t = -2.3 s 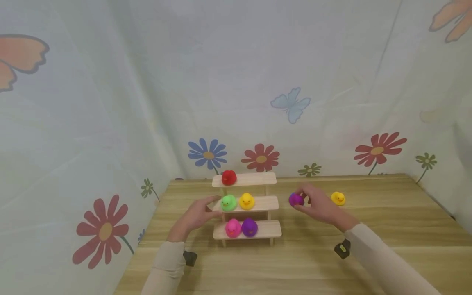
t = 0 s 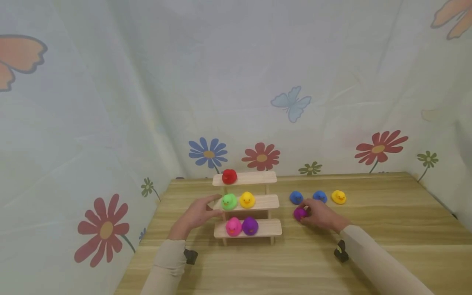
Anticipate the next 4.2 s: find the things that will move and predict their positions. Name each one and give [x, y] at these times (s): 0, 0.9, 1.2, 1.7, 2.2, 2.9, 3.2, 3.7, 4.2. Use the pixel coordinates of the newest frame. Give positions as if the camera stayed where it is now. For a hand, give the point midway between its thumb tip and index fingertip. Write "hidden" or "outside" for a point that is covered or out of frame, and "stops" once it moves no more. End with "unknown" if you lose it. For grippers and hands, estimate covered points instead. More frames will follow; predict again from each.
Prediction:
yellow rubber duck: [247, 200] [247, 200] [247, 200] [247, 200] [247, 200] [247, 199] [248, 199] [250, 199] [259, 200]
right hand: [293, 214] [287, 205] [279, 203] [263, 205] [250, 199] [240, 198] [239, 199] [242, 199] [252, 199]

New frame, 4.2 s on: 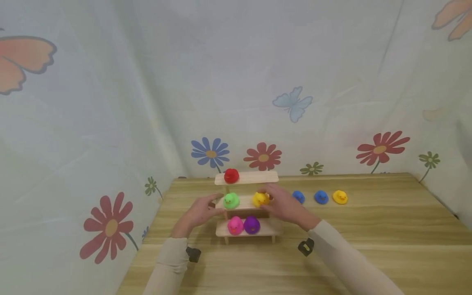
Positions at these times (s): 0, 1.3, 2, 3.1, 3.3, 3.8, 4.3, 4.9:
yellow rubber duck: [260, 199] [304, 198] [319, 204] [327, 212] stops
right hand: [253, 198] [296, 197] [310, 203] [320, 210] stops

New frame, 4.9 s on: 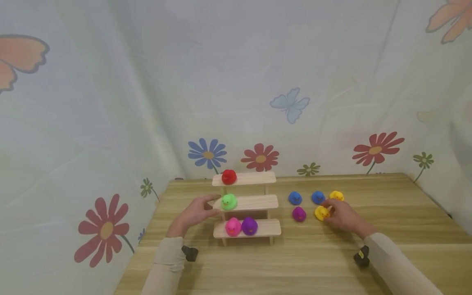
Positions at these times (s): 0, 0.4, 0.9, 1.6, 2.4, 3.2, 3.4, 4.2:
violet rubber duck: [249, 226] [249, 226] [249, 226] [249, 226] [249, 227] [266, 221] [276, 219] [309, 211]
right hand: [315, 212] [308, 210] [289, 216] [255, 223] [242, 227] [258, 221] [268, 218] [301, 211]

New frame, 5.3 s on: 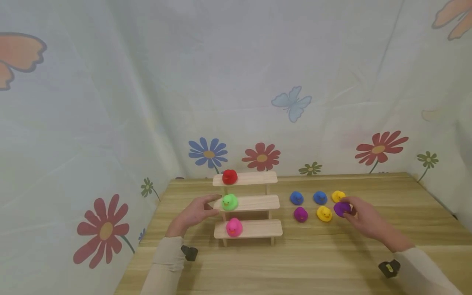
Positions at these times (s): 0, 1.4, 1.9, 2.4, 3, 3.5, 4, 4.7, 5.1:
right hand: [334, 207] [341, 215] [340, 214] [340, 213] [334, 206] [312, 200] [286, 192] [253, 188] [237, 181]

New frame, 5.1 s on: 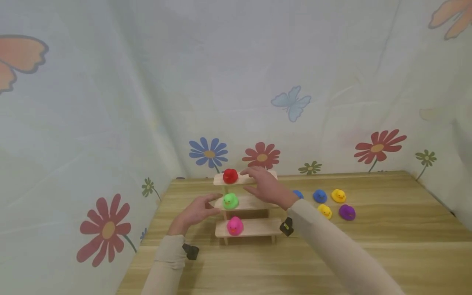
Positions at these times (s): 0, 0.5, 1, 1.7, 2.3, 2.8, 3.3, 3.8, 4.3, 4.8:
red rubber duck: [230, 176] [230, 176] [230, 176] [232, 175] [243, 175] [259, 177] [284, 178] [300, 186] [306, 201] [308, 218]
right hand: [238, 180] [227, 174] [225, 175] [224, 175] [236, 173] [252, 175] [277, 176] [292, 184] [298, 200] [299, 215]

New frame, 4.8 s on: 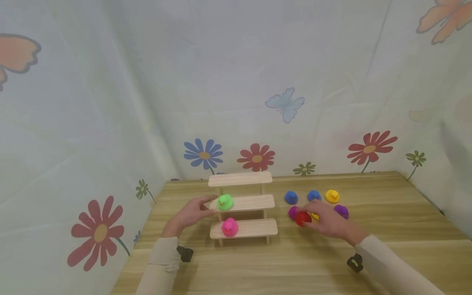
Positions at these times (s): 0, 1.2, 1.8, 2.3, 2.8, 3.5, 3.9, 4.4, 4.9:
red rubber duck: [302, 218] [303, 232] [300, 233] stops
right hand: [293, 216] [294, 231] [294, 231] [293, 229] [294, 229] [283, 223] [275, 219] [267, 217] [255, 213]

